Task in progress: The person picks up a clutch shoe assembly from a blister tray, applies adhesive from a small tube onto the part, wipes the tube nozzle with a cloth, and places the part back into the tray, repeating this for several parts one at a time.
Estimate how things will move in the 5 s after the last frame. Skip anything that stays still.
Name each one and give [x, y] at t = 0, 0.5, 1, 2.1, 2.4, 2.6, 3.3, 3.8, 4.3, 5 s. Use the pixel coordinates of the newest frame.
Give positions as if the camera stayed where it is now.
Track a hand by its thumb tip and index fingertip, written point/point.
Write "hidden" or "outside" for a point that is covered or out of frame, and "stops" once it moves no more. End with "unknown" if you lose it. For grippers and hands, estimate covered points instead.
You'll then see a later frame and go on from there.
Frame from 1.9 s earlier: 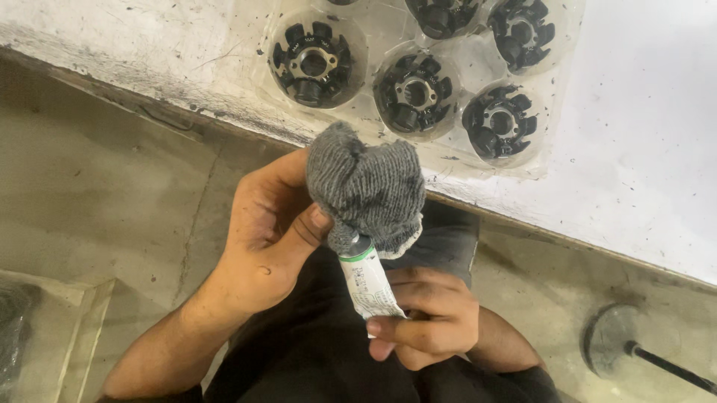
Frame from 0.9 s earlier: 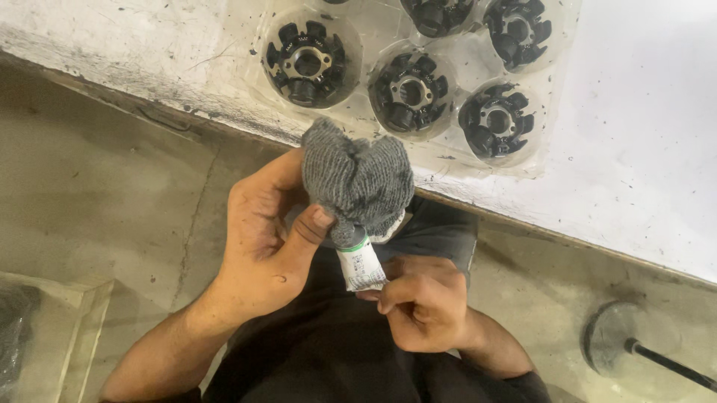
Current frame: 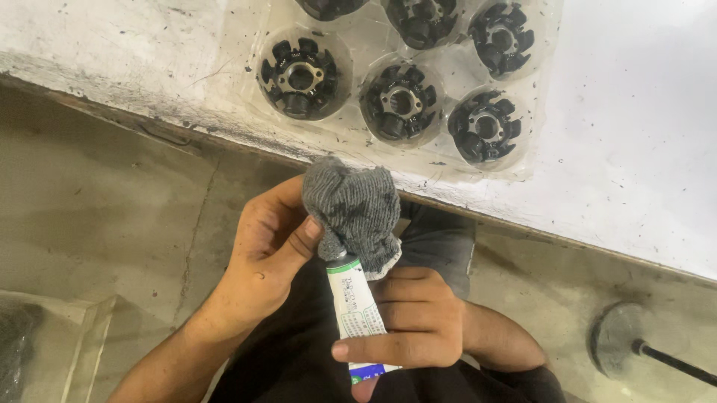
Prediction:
grey knit glove used as a cloth: [352, 213] [332, 221] [315, 203] [53, 13] [87, 4] stops
white adhesive tube: [356, 313] [368, 286] [371, 252] [401, 212] [418, 213] [439, 220] [492, 240] [472, 278] [455, 285] [459, 293]
black round clutch assembly: hidden hidden hidden outside outside outside [456, 30] [408, 195] [415, 211] [421, 215]
left hand: [323, 219]/[343, 189] [315, 249]/[315, 207] [312, 227]/[303, 196] [74, 20]/[45, 20] outside outside [442, 42]/[424, 64] [375, 212]/[408, 157] [392, 230]/[425, 200] [400, 229]/[431, 202]
right hand: [356, 395]/[339, 344] [367, 332]/[369, 259] [363, 260]/[387, 254] [423, 219]/[406, 199] [435, 224]/[425, 201] [457, 230]/[445, 206] [511, 260]/[506, 222] [467, 302]/[500, 286] [449, 292]/[486, 295] [458, 298]/[488, 298]

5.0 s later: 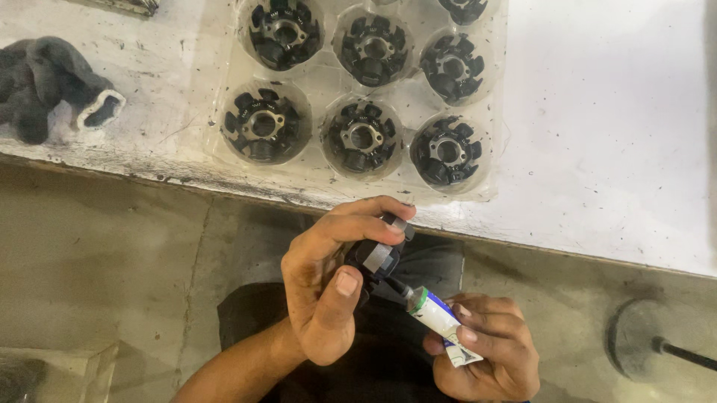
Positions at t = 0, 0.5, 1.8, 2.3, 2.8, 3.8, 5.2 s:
grey knit glove used as a cloth: [49, 86] [49, 86] [49, 86] [49, 86] [49, 86] [105, 122] [229, 196]
white adhesive tube: [439, 319] [441, 320] [442, 302] [484, 286] [463, 263] [297, 223] [288, 239]
black round clutch assembly: [373, 256] [370, 255] [362, 239] [375, 93] outside stops
left hand: [352, 272]/[387, 240] [334, 267]/[376, 229] [315, 210]/[363, 193] unknown
right hand: [442, 323]/[466, 323] [442, 319]/[473, 328] [434, 314]/[472, 310] [502, 305]/[507, 283] [484, 274]/[482, 253] [307, 242]/[324, 219] [293, 255]/[312, 241]

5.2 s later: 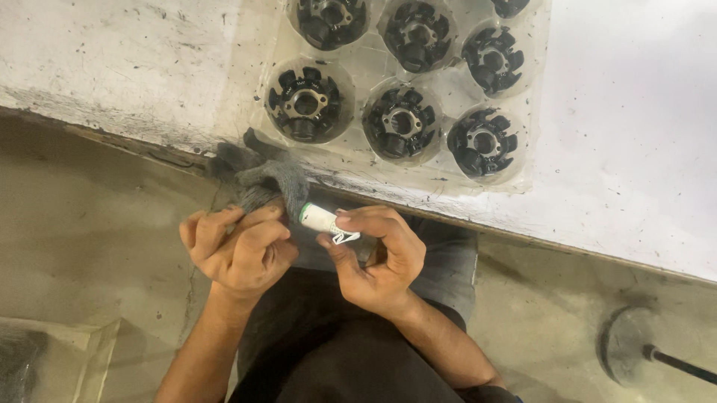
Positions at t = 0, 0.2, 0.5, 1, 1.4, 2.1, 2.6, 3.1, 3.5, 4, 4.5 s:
grey knit glove used as a cloth: [264, 175] [267, 175] [266, 174] [240, 158] [103, 58] stops
white adhesive tube: [323, 221] [326, 223] [330, 222] [379, 242] [472, 231] [468, 258] [483, 256] [476, 274] [466, 299] stops
black round clutch assembly: hidden hidden hidden hidden hidden outside [391, 7] [371, 184] [403, 229] [412, 236] [412, 229]
left hand: [268, 221]/[280, 234] [273, 220]/[278, 235] [276, 211]/[281, 231] [226, 174]/[212, 179] [68, 9]/outside outside outside [352, 192]/[373, 126] [379, 237]/[415, 197] [394, 238]/[429, 204] [394, 221]/[426, 199]
right hand: [325, 237]/[348, 223] [326, 237]/[350, 225] [329, 239]/[354, 227] [379, 257]/[410, 245] [487, 245]/[494, 222] [484, 267]/[481, 248] [497, 276]/[499, 253] [473, 288]/[502, 283] [464, 302]/[503, 312] [463, 309]/[499, 316] [468, 315]/[500, 317]

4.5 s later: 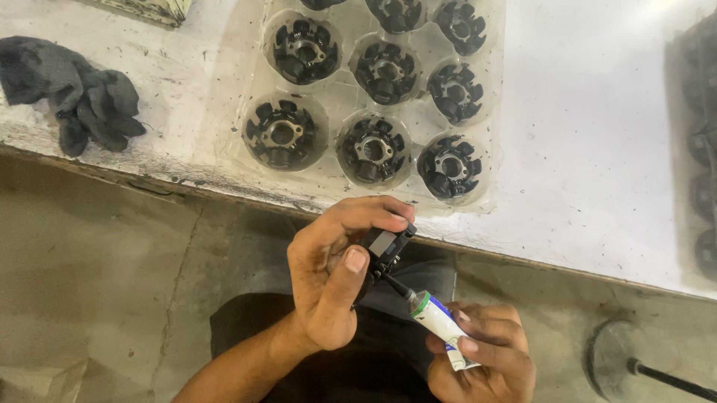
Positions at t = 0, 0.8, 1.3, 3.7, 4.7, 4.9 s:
white adhesive tube: [440, 322] [459, 323] [452, 317] [513, 235] [465, 349] [469, 361]
black round clutch assembly: [379, 255] [365, 248] [365, 248] outside hidden hidden
black round clutch assembly: hidden hidden hidden outside [433, 268] [424, 267]
left hand: [359, 249]/[391, 227] [321, 224]/[361, 201] [324, 219]/[367, 203] outside [394, 286]/[439, 210] [400, 271]/[430, 234]
right hand: [443, 337]/[471, 337] [459, 322]/[504, 336] [448, 326]/[485, 330] [518, 247]/[536, 247] [455, 357]/[498, 370] [454, 357]/[500, 377]

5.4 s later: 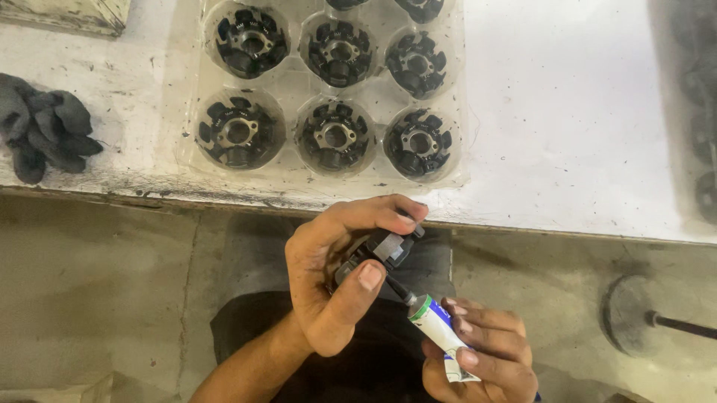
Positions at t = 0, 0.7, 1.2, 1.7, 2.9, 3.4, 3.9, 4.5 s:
white adhesive tube: [439, 330] [446, 330] [458, 318] [453, 315] [501, 208] [476, 206] [469, 208] [494, 203]
black round clutch assembly: [379, 255] [374, 247] [361, 241] [369, 245] [291, 85] hidden hidden outside
black round clutch assembly: [419, 6] [419, 6] [419, 6] [419, 6] [419, 6] [419, 6] [419, 6] [452, 55]
left hand: [375, 266]/[396, 228] [363, 256]/[385, 224] [312, 224]/[355, 193] [330, 223]/[371, 203] [237, 47]/[287, 54] unknown
right hand: [423, 335]/[468, 348] [435, 330]/[480, 349] [452, 316]/[498, 328] [456, 314]/[497, 329] [507, 222]/[527, 221] [470, 216]/[498, 221] [462, 214]/[490, 219] [491, 212]/[513, 214]

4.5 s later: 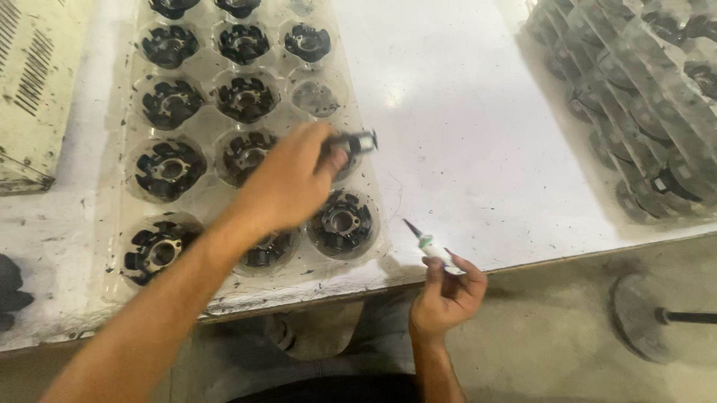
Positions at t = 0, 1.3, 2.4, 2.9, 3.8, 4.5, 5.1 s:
white adhesive tube: [437, 253] [428, 339] [418, 396] [419, 394] [431, 376] [420, 375] [470, 286]
black round clutch assembly: [350, 143] [306, 330] [323, 337] [318, 330] [321, 326] [324, 324] [288, 259]
left hand: [344, 163]/[333, 157] [255, 324]/[315, 276] [303, 344]/[339, 312] [296, 336]/[333, 308] [277, 311]/[315, 282] [283, 306]/[322, 285] [239, 228]/[293, 215]
right hand: [436, 262]/[456, 260] [427, 354]/[453, 341] [406, 400]/outside [410, 395]/outside [429, 375]/[468, 382] [415, 378]/[453, 386] [474, 302]/[500, 294]

